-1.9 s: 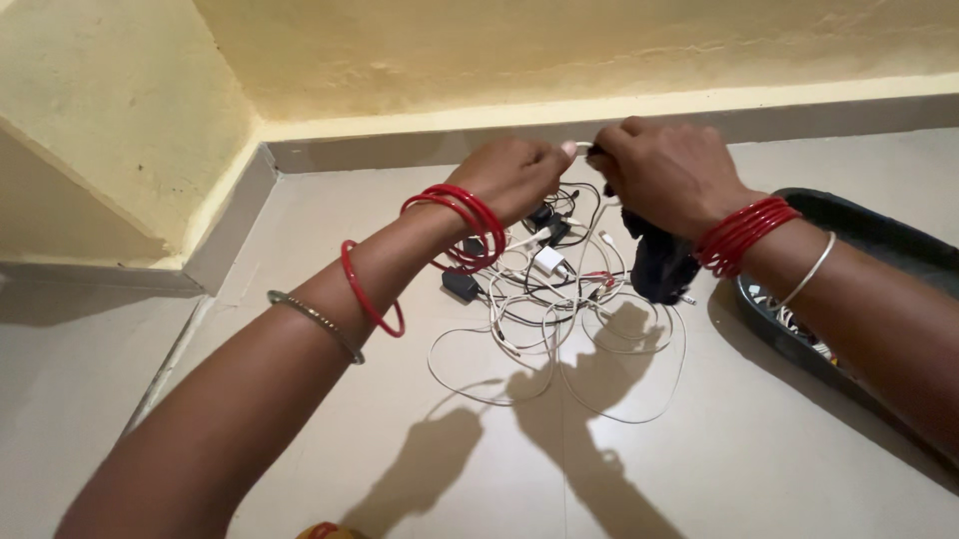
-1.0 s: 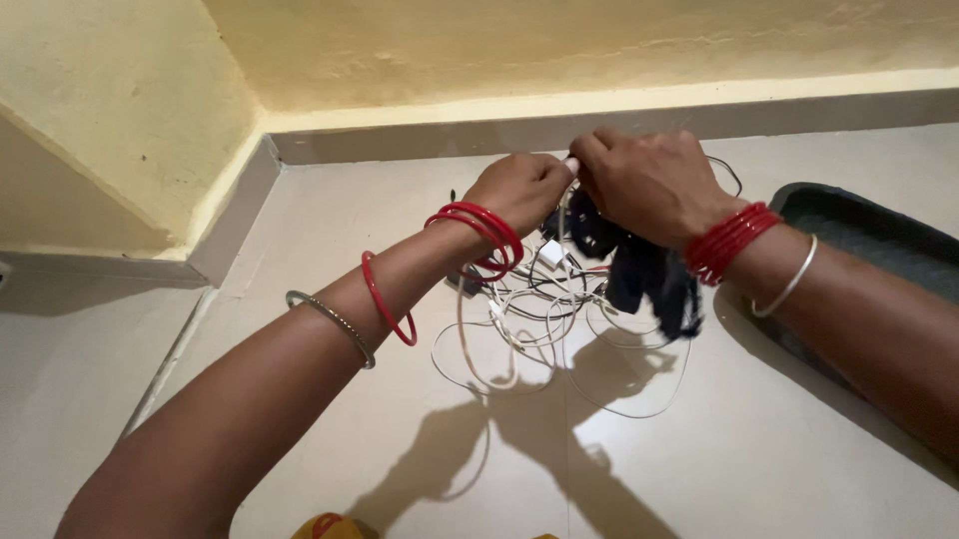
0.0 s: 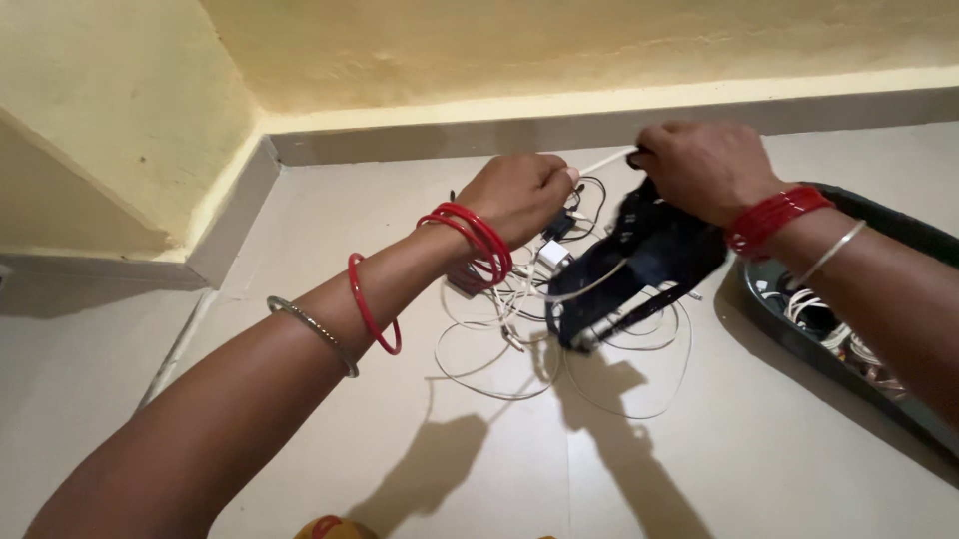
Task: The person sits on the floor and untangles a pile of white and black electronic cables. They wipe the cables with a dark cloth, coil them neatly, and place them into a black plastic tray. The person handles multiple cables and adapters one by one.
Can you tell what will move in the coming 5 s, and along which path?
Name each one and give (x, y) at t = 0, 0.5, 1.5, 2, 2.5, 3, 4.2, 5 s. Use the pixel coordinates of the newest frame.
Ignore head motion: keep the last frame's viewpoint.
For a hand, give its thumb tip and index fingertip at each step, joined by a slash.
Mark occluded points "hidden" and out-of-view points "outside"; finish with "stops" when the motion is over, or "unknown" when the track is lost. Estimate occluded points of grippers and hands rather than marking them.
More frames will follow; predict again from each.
white USB cable: (599, 165) (584, 149) (592, 151) (576, 146) (595, 153) (590, 151) (594, 123) (544, 76)
dark navy cloth: (647, 258) (663, 268) (642, 249) (642, 265) (657, 238) (633, 258) (595, 243) (622, 188)
left hand: (572, 169)/(550, 200) (578, 138)/(568, 188) (561, 151)/(544, 191) (572, 133)/(571, 178) (573, 165)/(568, 200) (568, 147)/(556, 190) (581, 141)/(602, 139) (538, 87)/(559, 95)
right hand: (630, 157)/(644, 153) (594, 159)/(611, 152) (623, 143)/(635, 140) (586, 155)/(603, 152) (622, 151)/(639, 148) (609, 152)/(622, 146) (594, 71)/(583, 120) (638, 30)/(626, 36)

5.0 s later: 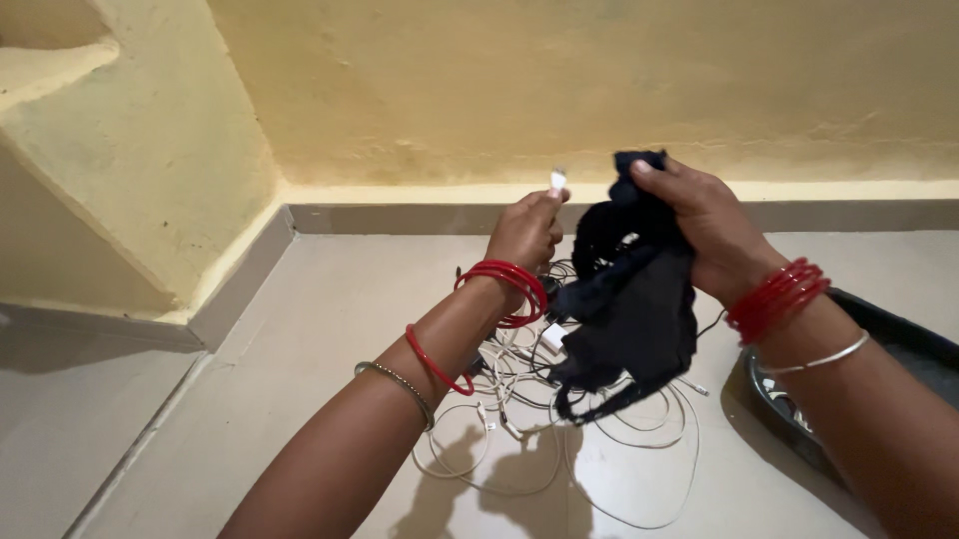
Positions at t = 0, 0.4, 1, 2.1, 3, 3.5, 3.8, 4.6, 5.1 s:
white USB cable: (556, 189) (590, 165) (615, 91) (602, 102) (613, 122) (610, 129) (603, 149) (584, 120) (566, 96)
dark navy cloth: (629, 292) (603, 288) (621, 261) (671, 261) (623, 293) (614, 285) (610, 281) (645, 273) (644, 262)
left hand: (551, 198)/(569, 204) (592, 144)/(614, 152) (617, 90)/(639, 106) (594, 81)/(626, 93) (596, 140)/(612, 159) (586, 157)/(605, 166) (603, 148)/(612, 174) (578, 124)/(585, 111) (567, 97)/(576, 90)
right hand: (640, 166)/(629, 168) (584, 121)/(597, 122) (642, 56)/(622, 88) (736, 52)/(682, 84) (610, 129)/(607, 134) (608, 138)/(601, 147) (628, 113)/(607, 152) (678, 94)/(657, 109) (688, 81)/(664, 100)

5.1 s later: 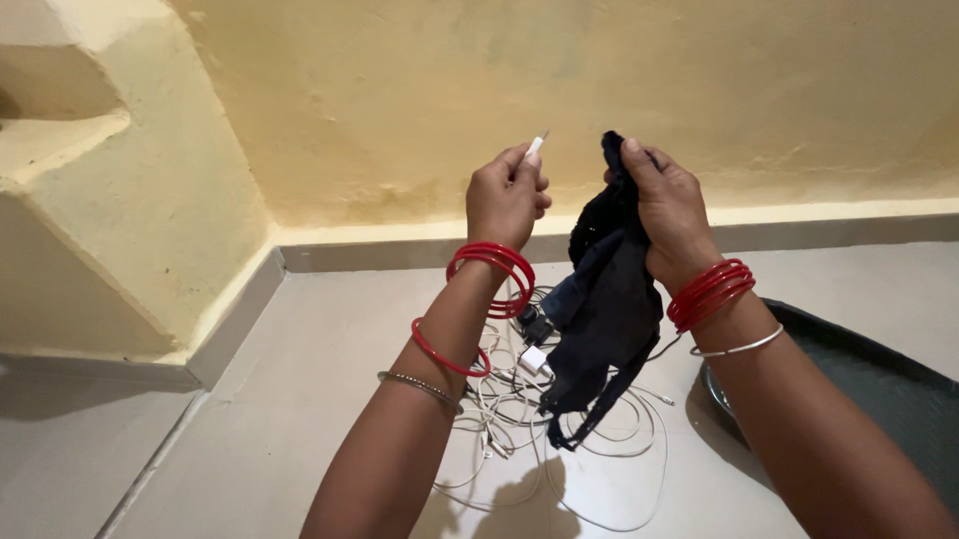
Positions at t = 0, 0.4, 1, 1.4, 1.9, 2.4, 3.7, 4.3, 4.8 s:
white USB cable: (532, 153) (533, 261) (549, 268) (524, 286) (525, 273) (531, 242) (571, 169) (533, 233) (542, 221)
dark navy cloth: (608, 292) (595, 289) (597, 307) (592, 304) (589, 305) (596, 289) (597, 298) (608, 305) (583, 301)
left hand: (533, 155)/(541, 147) (551, 160)/(575, 174) (576, 184)/(590, 201) (569, 179)/(590, 194) (569, 186)/(588, 205) (561, 171)/(585, 169) (571, 173)/(582, 162) (548, 166)/(552, 157) (557, 158)/(544, 159)
right hand: (630, 141)/(613, 156) (607, 141)/(587, 152) (588, 161)/(568, 185) (576, 164)/(567, 178) (577, 162)/(568, 184) (648, 130)/(600, 153) (644, 141)/(608, 158) (630, 167)/(615, 176) (578, 176)/(558, 181)

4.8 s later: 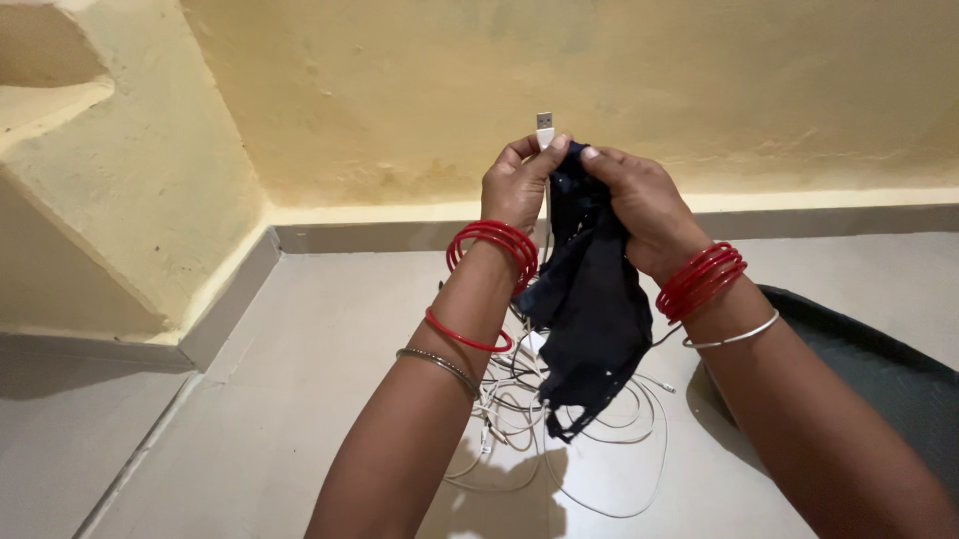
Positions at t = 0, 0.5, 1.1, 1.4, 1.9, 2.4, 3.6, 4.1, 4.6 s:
white USB cable: (547, 202) (562, 166) (549, 243) (540, 193) (565, 206) (534, 217) (542, 256) (530, 253) (547, 253)
dark navy cloth: (589, 284) (594, 311) (576, 311) (585, 336) (587, 313) (602, 359) (606, 367) (609, 358) (626, 349)
left hand: (565, 135)/(551, 137) (562, 149)/(574, 153) (562, 142)/(573, 137) (531, 141)/(538, 137) (557, 149)/(560, 143) (517, 161)/(523, 156) (523, 256)/(513, 270) (520, 251)/(512, 279) (528, 256)/(519, 286)
right hand: (587, 154)/(565, 159) (568, 170)/(555, 190) (567, 171)/(552, 189) (542, 230)/(538, 254) (581, 164)/(569, 182) (549, 246)/(556, 278) (568, 267)/(573, 260) (542, 264)/(550, 255) (566, 256)/(573, 250)

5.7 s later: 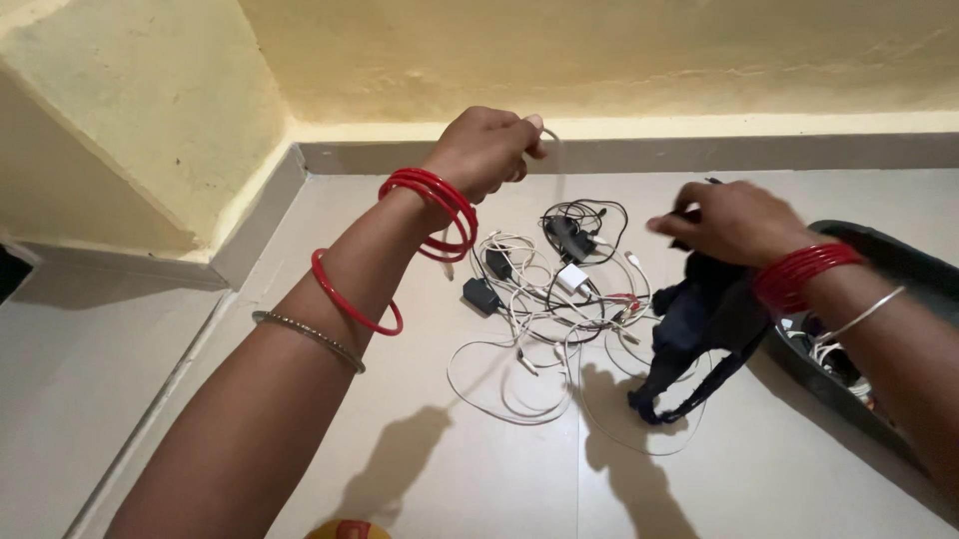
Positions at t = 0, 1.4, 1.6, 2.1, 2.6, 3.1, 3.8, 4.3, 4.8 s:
white USB cable: (550, 136) (608, 74) (590, 92) (552, 187) (586, 136) (565, 99) (556, 157) (610, 151) (535, 134)
dark navy cloth: (701, 317) (739, 375) stops
left hand: (534, 119)/(535, 161) (447, 26)/(477, 41) outside/(456, 2) (487, 56)/(506, 43) (562, 157)/(582, 176) (524, 12)/(538, 35) (558, 147)/(548, 145) (590, 104)/(587, 156) (476, 22)/(511, 35)
right hand: (654, 227)/(685, 220) (693, 85)/(687, 109) (674, 115)/(675, 135) (591, 208)/(592, 195) (632, 114)/(630, 124) (613, 157)/(600, 170) (588, 198)/(592, 198) (662, 106)/(650, 131) (574, 206)/(575, 195)

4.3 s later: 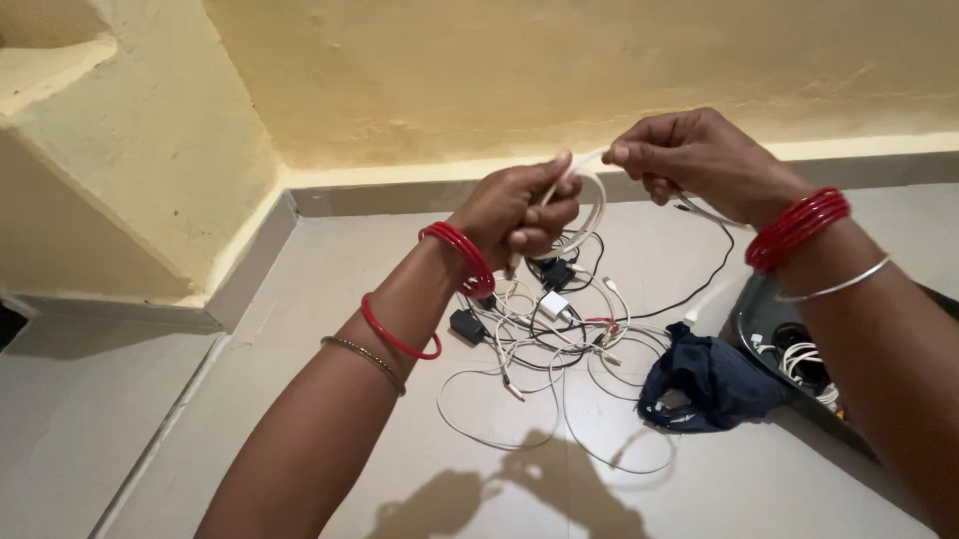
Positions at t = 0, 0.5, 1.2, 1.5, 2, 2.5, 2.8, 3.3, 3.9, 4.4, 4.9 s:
white USB cable: (581, 187) (515, 175) (580, 195) (578, 180) (505, 182) (558, 214) (570, 215) (569, 234) (571, 203) (564, 205) (562, 210)
left hand: (561, 149)/(561, 193) (459, 82)/(490, 91) (569, 176)/(565, 212) (539, 124)/(551, 170) (460, 103)/(486, 122) (556, 175)/(553, 205) (569, 170)/(567, 212) (566, 158)/(552, 208) (561, 157)/(569, 185) (564, 156)/(554, 179) (562, 166)/(544, 182)
right hand: (623, 148)/(616, 169) (554, 237)/(554, 226) (594, 188)/(593, 183) (624, 142)/(604, 159) (546, 275)/(537, 220) (578, 197)/(564, 207) (585, 188)/(572, 190) (577, 180)/(580, 186) (602, 153)/(583, 162) (590, 176)/(569, 192) (576, 196)/(562, 213)

